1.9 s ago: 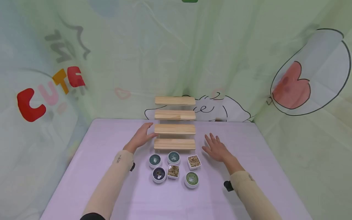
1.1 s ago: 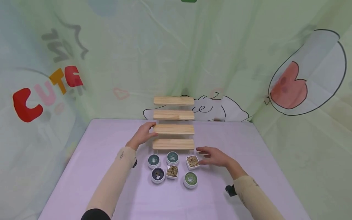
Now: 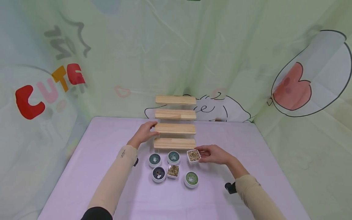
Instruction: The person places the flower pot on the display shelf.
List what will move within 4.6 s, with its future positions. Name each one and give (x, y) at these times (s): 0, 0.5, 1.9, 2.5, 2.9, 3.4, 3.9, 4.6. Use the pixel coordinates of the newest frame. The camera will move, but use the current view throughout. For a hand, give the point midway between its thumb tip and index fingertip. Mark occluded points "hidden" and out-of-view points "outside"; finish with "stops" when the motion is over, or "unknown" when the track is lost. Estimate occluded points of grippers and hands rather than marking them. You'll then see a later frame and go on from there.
square white pot with tan pebbles: (194, 156) (187, 139) (177, 109) (174, 100) (172, 98) (170, 96) stops
right hand: (205, 155) (198, 139) (188, 109) (184, 100) (182, 98) (179, 96) (179, 95) (185, 98)

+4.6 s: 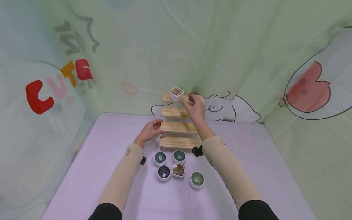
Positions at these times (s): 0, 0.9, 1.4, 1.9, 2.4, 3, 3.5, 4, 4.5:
round white pot with green inside: (197, 180) (197, 180) (197, 180) (197, 180) (197, 179) (198, 167) (201, 142) (202, 123) (199, 113)
right hand: (193, 97) (202, 143) (206, 162) (204, 174) (205, 178) (206, 166) (209, 142) (211, 122) (209, 112)

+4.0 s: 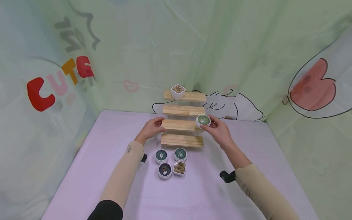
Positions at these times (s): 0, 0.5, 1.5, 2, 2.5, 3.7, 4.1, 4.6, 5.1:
round white pot with green inside: (203, 121) (201, 111) (197, 95) stops
right hand: (212, 121) (210, 110) (205, 94) (205, 92) (205, 92) (205, 110) (201, 125) (198, 141) (194, 161)

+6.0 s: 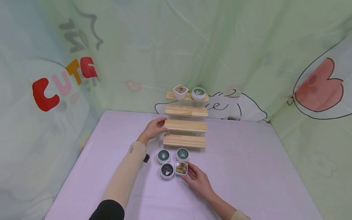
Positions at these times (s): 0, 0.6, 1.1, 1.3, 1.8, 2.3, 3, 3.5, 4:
square white pot with brown pebbles: (181, 169) (182, 168) (186, 157) (188, 150) (192, 136) (191, 126) (187, 115) (184, 110) (182, 109)
right hand: (192, 169) (192, 168) (197, 158) (198, 151) (201, 137) (201, 127) (198, 115) (194, 110) (191, 109)

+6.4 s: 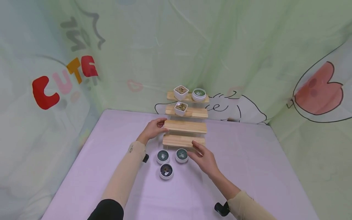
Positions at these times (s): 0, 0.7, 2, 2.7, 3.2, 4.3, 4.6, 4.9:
round white pot with teal inside: (181, 155) (181, 155) (182, 155) (184, 153) (187, 146) (198, 124) (199, 118) (200, 114)
right hand: (198, 147) (199, 156) (192, 155) (195, 153) (197, 146) (207, 123) (209, 117) (209, 113)

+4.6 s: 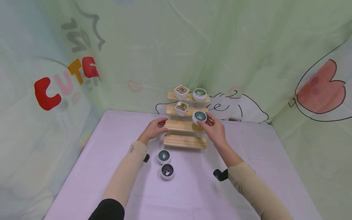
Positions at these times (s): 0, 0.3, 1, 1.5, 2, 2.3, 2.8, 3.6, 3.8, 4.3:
round white pot with teal inside: (200, 117) (200, 114) (199, 110) stops
right hand: (210, 117) (210, 113) (209, 109) (209, 108) (211, 111) (210, 119) (204, 134) (190, 158) (186, 162) (181, 170)

